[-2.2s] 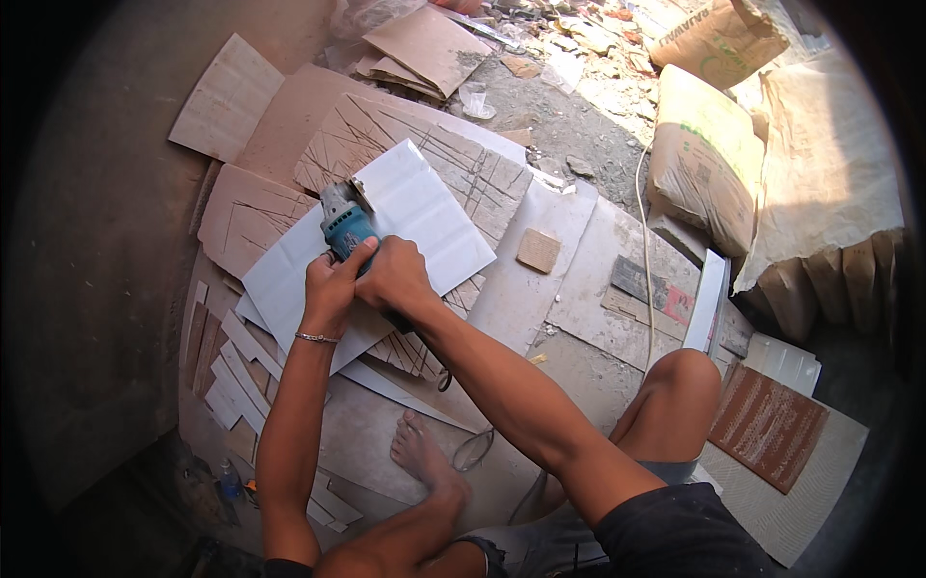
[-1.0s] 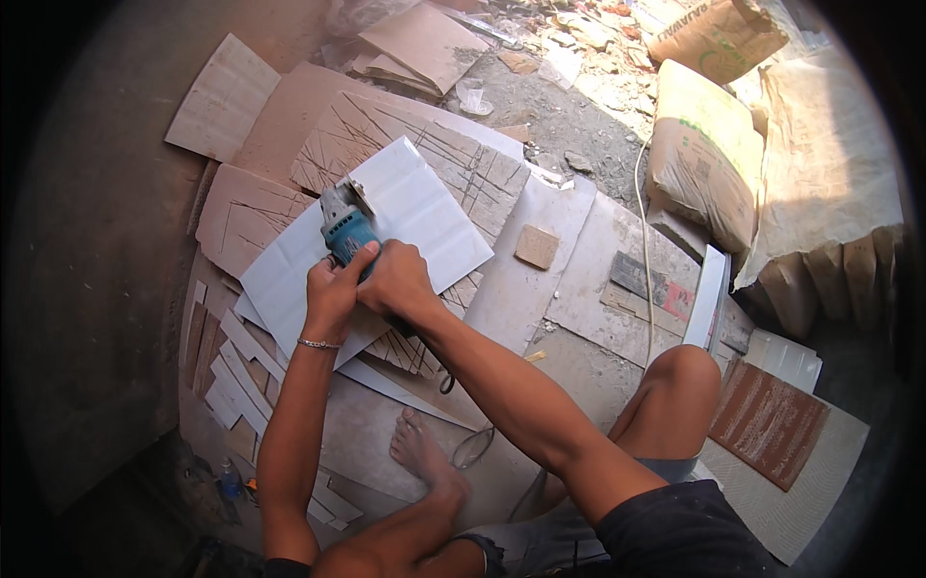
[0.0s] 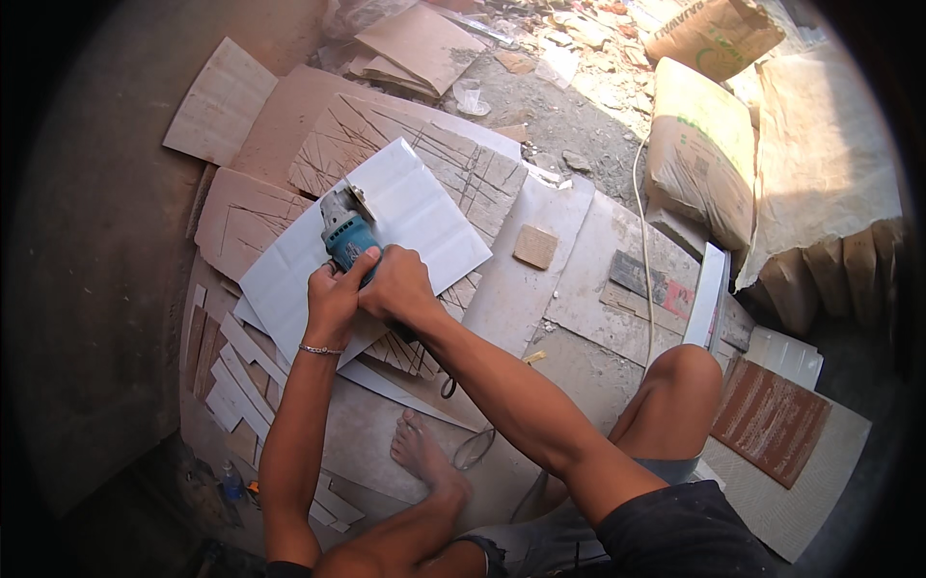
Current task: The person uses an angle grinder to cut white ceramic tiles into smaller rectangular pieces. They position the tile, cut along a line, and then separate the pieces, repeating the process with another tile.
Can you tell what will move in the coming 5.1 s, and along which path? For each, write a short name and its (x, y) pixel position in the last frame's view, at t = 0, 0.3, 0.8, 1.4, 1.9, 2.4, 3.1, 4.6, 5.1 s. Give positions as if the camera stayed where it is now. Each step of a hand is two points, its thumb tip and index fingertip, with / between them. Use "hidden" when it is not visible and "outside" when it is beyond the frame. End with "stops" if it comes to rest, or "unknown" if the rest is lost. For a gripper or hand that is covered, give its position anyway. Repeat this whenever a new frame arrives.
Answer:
teal angle grinder: (350, 240) (351, 240) (353, 244) (356, 247) (356, 250) (359, 254) (361, 256) (367, 265) (366, 266)

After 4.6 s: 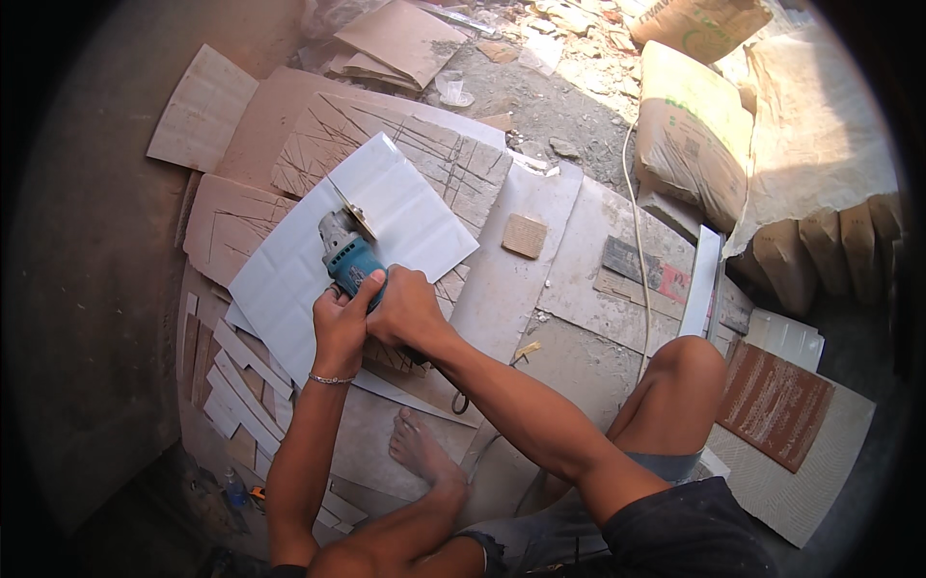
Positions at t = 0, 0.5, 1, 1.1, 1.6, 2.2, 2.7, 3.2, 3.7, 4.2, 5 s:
teal angle grinder: (353, 263) (352, 264) (355, 265) (355, 265) (359, 270) (360, 271) (363, 275) (366, 278) (367, 280) (371, 284) (373, 288)
left hand: (376, 273)/(373, 277) (379, 276)/(372, 280) (379, 275)/(374, 281) (378, 275)/(375, 281) (385, 282)/(376, 285) (386, 284)/(378, 287) (388, 285)/(380, 290) (391, 291)/(382, 292) (393, 292)/(383, 294) (394, 296)/(387, 296) (397, 300)/(391, 300)
right hand: (374, 311)/(393, 294) (367, 313)/(394, 296) (364, 314)/(396, 296) (366, 316)/(396, 297) (379, 319)/(398, 301) (380, 321)/(400, 304) (383, 322)/(403, 305) (387, 325)/(405, 309) (388, 326)/(407, 311) (392, 331)/(411, 312) (391, 334)/(413, 316)

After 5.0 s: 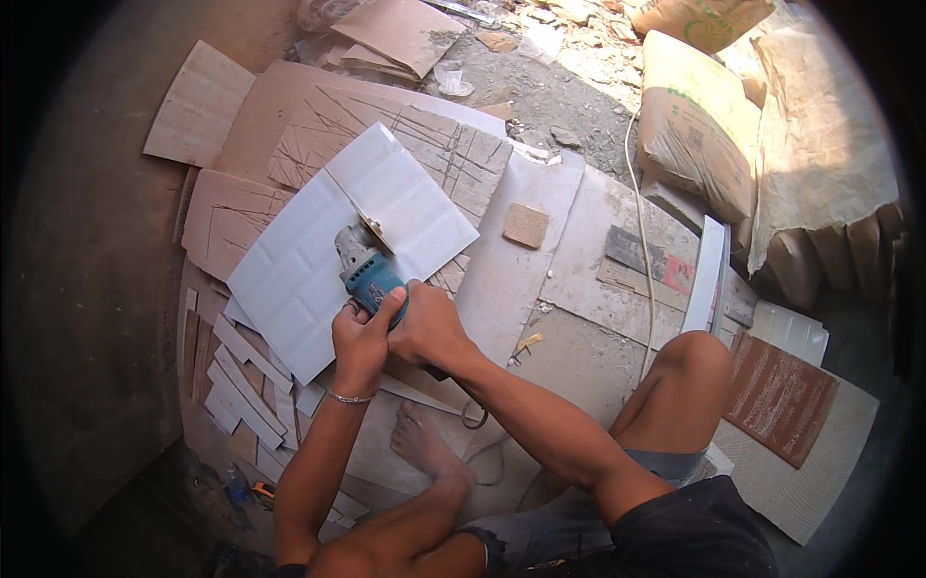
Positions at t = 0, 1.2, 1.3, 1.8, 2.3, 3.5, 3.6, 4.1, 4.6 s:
teal angle grinder: (372, 280) (379, 287) (378, 287) (382, 291) (385, 295) (389, 300) (389, 301) (392, 305) (394, 308)
left hand: (396, 292)/(391, 292) (404, 298)/(394, 298) (404, 299)/(394, 299) (408, 302)/(397, 302) (410, 305)/(398, 305) (414, 310)/(404, 310) (416, 312)/(403, 311) (420, 317)/(405, 315) (419, 317)/(410, 318)
right hand: (391, 326)/(413, 308) (394, 331)/(419, 314) (395, 333)/(419, 316) (398, 337)/(420, 317) (397, 339)/(420, 321) (403, 347)/(427, 323) (403, 347)/(426, 327) (411, 350)/(433, 331) (413, 352)/(433, 330)

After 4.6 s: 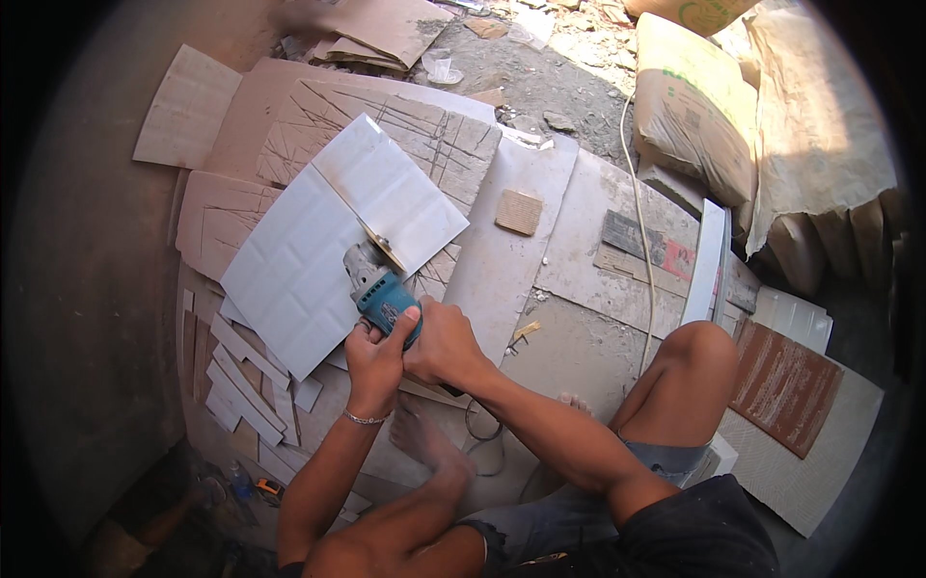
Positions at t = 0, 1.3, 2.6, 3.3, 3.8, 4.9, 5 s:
teal angle grinder: (385, 301) (389, 306) (401, 319) (400, 320) (398, 316) (311, 247) (302, 251)
left hand: (410, 309)/(402, 310) (415, 315)/(404, 314) (430, 333)/(413, 326) (430, 332)/(414, 327) (430, 331)/(409, 323) (425, 334)/(418, 311) (412, 341)/(409, 335)
right hand: (406, 345)/(426, 322) (412, 349)/(430, 329) (415, 367)/(442, 341) (412, 366)/(441, 341) (419, 362)/(437, 337) (314, 328)/(327, 296) (313, 323)/(328, 301)

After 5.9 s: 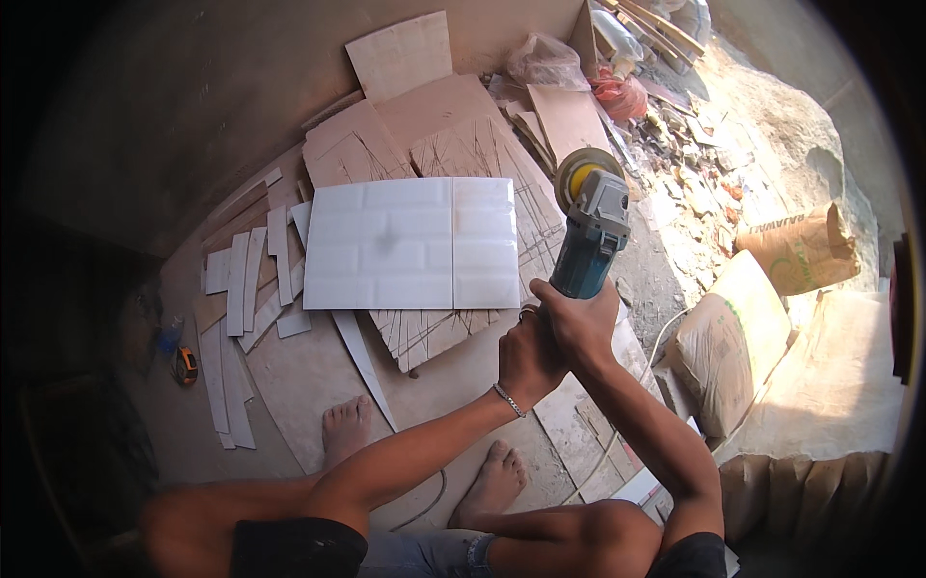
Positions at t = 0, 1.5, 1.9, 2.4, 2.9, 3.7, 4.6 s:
teal angle grinder: (586, 253) (666, 318) (667, 320) (662, 320) (639, 329) (570, 360) (552, 364)
narrow white tile piece: (485, 243) (497, 243) (484, 253) (499, 240) (514, 271) stops
left hand: (576, 342)/(548, 321) (535, 297)/(540, 303) (496, 294)/(512, 297) (504, 298)/(495, 326) (468, 310)/(467, 296) (447, 323)/(466, 301) (453, 329)/(464, 302)
right hand: (538, 284)/(567, 280) (631, 334)/(641, 331) (630, 341)/(640, 336) (626, 344)/(640, 340) (614, 371)/(630, 358) (570, 405)/(584, 376) (559, 406)/(571, 377)

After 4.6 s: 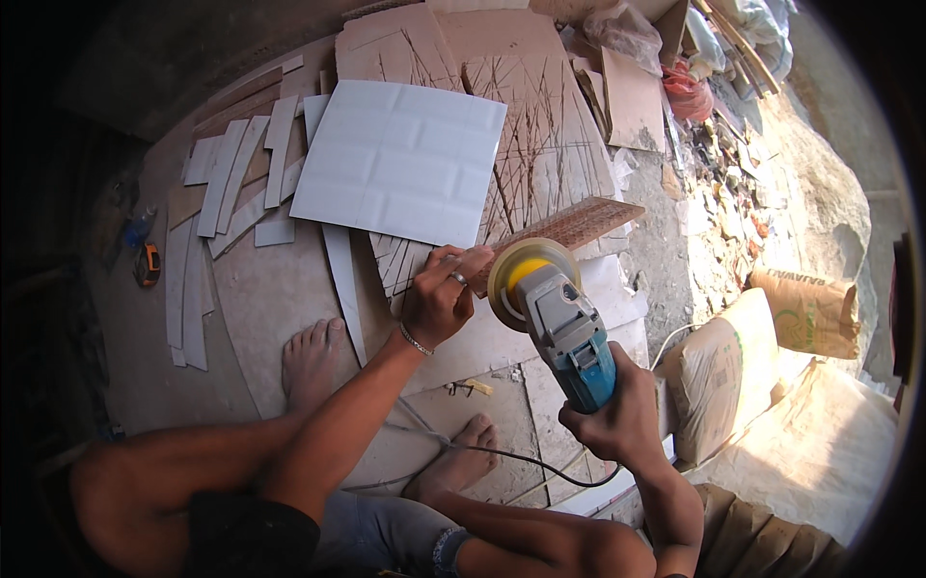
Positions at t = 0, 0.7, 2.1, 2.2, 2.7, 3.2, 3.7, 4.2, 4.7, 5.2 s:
teal angle grinder: (576, 351) (573, 348) (648, 303) (652, 301) (679, 284) (698, 305) (696, 347) (692, 360) stops
narrow white tile piece: (557, 231) (557, 232) (535, 243) (534, 242) (546, 239) (542, 235) (543, 233) (579, 218) (584, 219) (534, 247)
left hand: (464, 278)/(487, 250) (465, 273)/(485, 250) (454, 275)/(484, 246) (454, 274)/(483, 246) (456, 274)/(484, 247) (486, 259)/(488, 238) (527, 253)/(528, 246) (583, 227)/(591, 235) (587, 227)/(592, 254) (502, 284)/(481, 247)
right hand: (573, 403)/(592, 372) (572, 400)/(590, 366) (628, 355)/(646, 334) (631, 350)/(648, 331) (656, 323)/(673, 314) (669, 339)/(684, 326) (664, 372)/(672, 371) (662, 382)/(665, 382) stops

